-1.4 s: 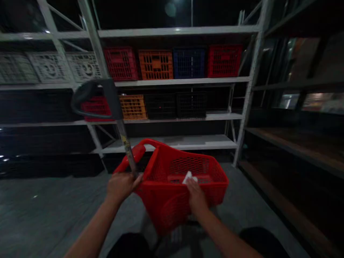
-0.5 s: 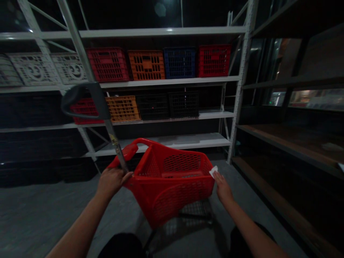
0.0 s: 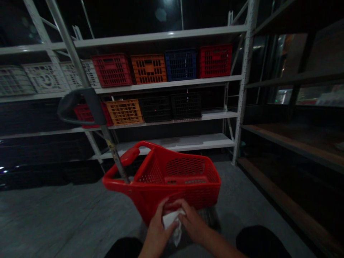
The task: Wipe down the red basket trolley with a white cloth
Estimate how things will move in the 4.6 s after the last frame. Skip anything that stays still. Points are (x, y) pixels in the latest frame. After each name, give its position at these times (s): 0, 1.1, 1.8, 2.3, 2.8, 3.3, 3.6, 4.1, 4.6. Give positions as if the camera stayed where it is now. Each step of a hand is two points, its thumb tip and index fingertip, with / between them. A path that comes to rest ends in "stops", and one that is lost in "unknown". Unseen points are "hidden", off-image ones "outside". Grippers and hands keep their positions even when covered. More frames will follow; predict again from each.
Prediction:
white cloth: (173, 221) (183, 253) (170, 229) (171, 221) (162, 199) (149, 197) (131, 194) (149, 191) (145, 188)
left hand: (176, 222)/(170, 202) (181, 245)/(180, 248) (170, 225)/(165, 231) (168, 217)/(169, 216) (150, 198)/(151, 203) (115, 195)/(112, 189) (120, 180)/(120, 185) (125, 178)/(124, 185) (129, 175)/(128, 182)
right hand: (181, 217)/(173, 205) (171, 158)/(173, 160) (169, 175)/(171, 176) (167, 229)/(167, 218) (170, 166)/(169, 170) (153, 197)/(147, 189) (135, 193)/(130, 186) (156, 192)/(149, 188) (146, 190)/(140, 184)

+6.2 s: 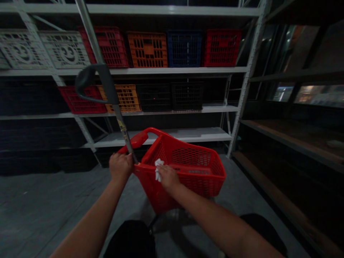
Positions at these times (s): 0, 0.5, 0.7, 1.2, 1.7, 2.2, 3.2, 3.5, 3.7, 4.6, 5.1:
red basket trolley with flag pole: (174, 172) (173, 169) (173, 168) (171, 164) (170, 165) (170, 164) (161, 169) (161, 171) (161, 172) (162, 176) (163, 178)
white cloth: (159, 169) (199, 174) (216, 182) (198, 194) (199, 185) (194, 184) (198, 174) (188, 164) (185, 159) (182, 164) (177, 199)
left hand: (132, 156)/(132, 161) (131, 150)/(129, 152) (136, 154)/(128, 148) (186, 177)/(183, 182) (182, 175)/(179, 180) (180, 176)/(179, 181) (189, 192)/(184, 196) (186, 197)/(181, 203) (183, 199)/(179, 205) (169, 209)/(163, 214) (160, 220)/(154, 222)
right hand: (160, 172)/(156, 166) (202, 180)/(196, 175) (220, 186)/(212, 179) (202, 198)/(194, 191) (199, 189)/(193, 185) (197, 190)/(191, 185) (199, 180)/(195, 172) (191, 169)/(185, 166) (185, 164)/(179, 162) (183, 167)/(178, 164) (187, 217)/(176, 210)

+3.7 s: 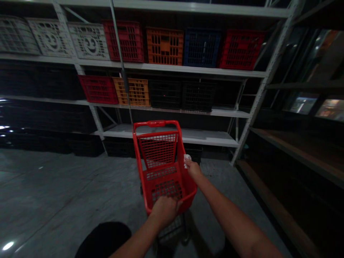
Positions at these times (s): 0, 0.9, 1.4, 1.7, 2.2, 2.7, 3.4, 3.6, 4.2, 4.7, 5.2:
white cloth: (187, 160) (184, 164) (175, 200) (184, 181) (168, 210) (185, 155) (170, 175) (179, 157) (148, 197) (184, 158) (149, 187)
left hand: (181, 200)/(176, 205) (166, 209)/(159, 212) (156, 217)/(149, 218) (155, 210)/(150, 210) (155, 199)/(151, 203) (146, 203)/(142, 208) (160, 204)/(158, 207) (160, 205)/(158, 210) (143, 213)/(142, 217) (136, 212)/(133, 218) (134, 208)/(131, 213)
right hand: (187, 165)/(181, 162) (184, 168)/(180, 164) (182, 219)/(173, 210) (185, 178)/(180, 176) (169, 212)/(166, 204) (188, 160)/(184, 157) (174, 179)/(170, 176) (183, 161)/(178, 160) (154, 208)/(150, 203) (185, 170)/(178, 164) (151, 202)/(146, 192)

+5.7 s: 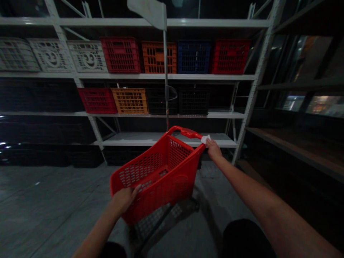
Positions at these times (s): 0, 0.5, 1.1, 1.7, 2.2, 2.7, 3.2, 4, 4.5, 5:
red basket trolley with flag pole: (159, 176) (159, 171) (161, 172) (159, 177) (157, 182) (154, 178) (154, 174) (151, 174) (153, 171) (156, 173)
white cloth: (205, 139) (193, 150) (203, 155) (207, 158) (204, 158) (198, 159) (195, 139) (183, 151) (174, 173) (186, 147)
left hand: (141, 187)/(137, 195) (175, 166)/(169, 171) (177, 171)/(171, 175) (169, 177)/(164, 182) (158, 184)/(154, 189) (148, 179)/(148, 176) (190, 177)/(179, 181) (187, 179)/(177, 183) (181, 179)/(173, 181) (178, 181)/(169, 184)
right hand: (207, 148)/(201, 142) (198, 157)/(192, 151) (201, 164)/(205, 155) (200, 168)/(207, 159) (209, 159)/(203, 159) (203, 162)/(197, 158) (196, 142)/(193, 141) (184, 147)/(185, 148) (175, 168)/(178, 169) (192, 148)/(187, 146)

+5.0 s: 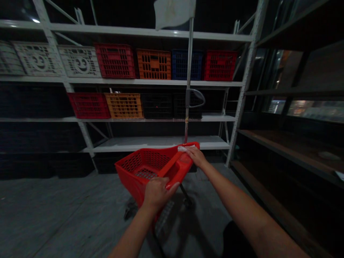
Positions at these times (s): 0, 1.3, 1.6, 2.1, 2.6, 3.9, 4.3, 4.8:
red basket trolley with flag pole: (155, 176) (150, 181) (147, 182) (151, 182) (152, 183) (154, 180) (153, 179) (148, 178)
white cloth: (183, 149) (169, 162) (172, 164) (185, 163) (172, 165) (178, 151) (177, 129) (170, 142)
left hand: (177, 182)/(168, 186) (156, 182)/(142, 183) (146, 186)/(131, 184) (148, 185)/(135, 183) (149, 184)/(136, 180) (189, 183)/(179, 183) (187, 180)/(177, 182) (177, 177)/(169, 181)
right hand: (188, 150)/(183, 148) (166, 163)/(171, 167) (177, 166)/(176, 170) (188, 159)/(185, 161) (171, 164)/(172, 163) (182, 151)/(182, 146) (178, 128)/(179, 127) (174, 141)/(172, 139)

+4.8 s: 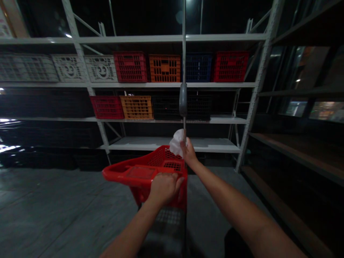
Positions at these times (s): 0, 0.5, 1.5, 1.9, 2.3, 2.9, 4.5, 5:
red basket trolley with flag pole: (156, 176) (159, 173) (172, 174) (174, 174) (173, 176) (172, 177) (176, 186) (178, 188)
white cloth: (177, 143) (177, 159) (156, 175) (160, 177) (195, 163) (177, 173) hidden hidden
left hand: (183, 178)/(175, 181) (170, 177)/(166, 182) (150, 164)/(155, 163) (148, 165)/(152, 167) (166, 174)/(160, 174) (167, 181)/(156, 184) (149, 189)/(140, 190) (151, 190)/(141, 192)
right hand: (181, 142)/(180, 140) (183, 161)/(177, 162) (147, 190)/(159, 182) (160, 185)/(157, 184) (194, 169)/(191, 167) (177, 178)/(173, 171) unknown

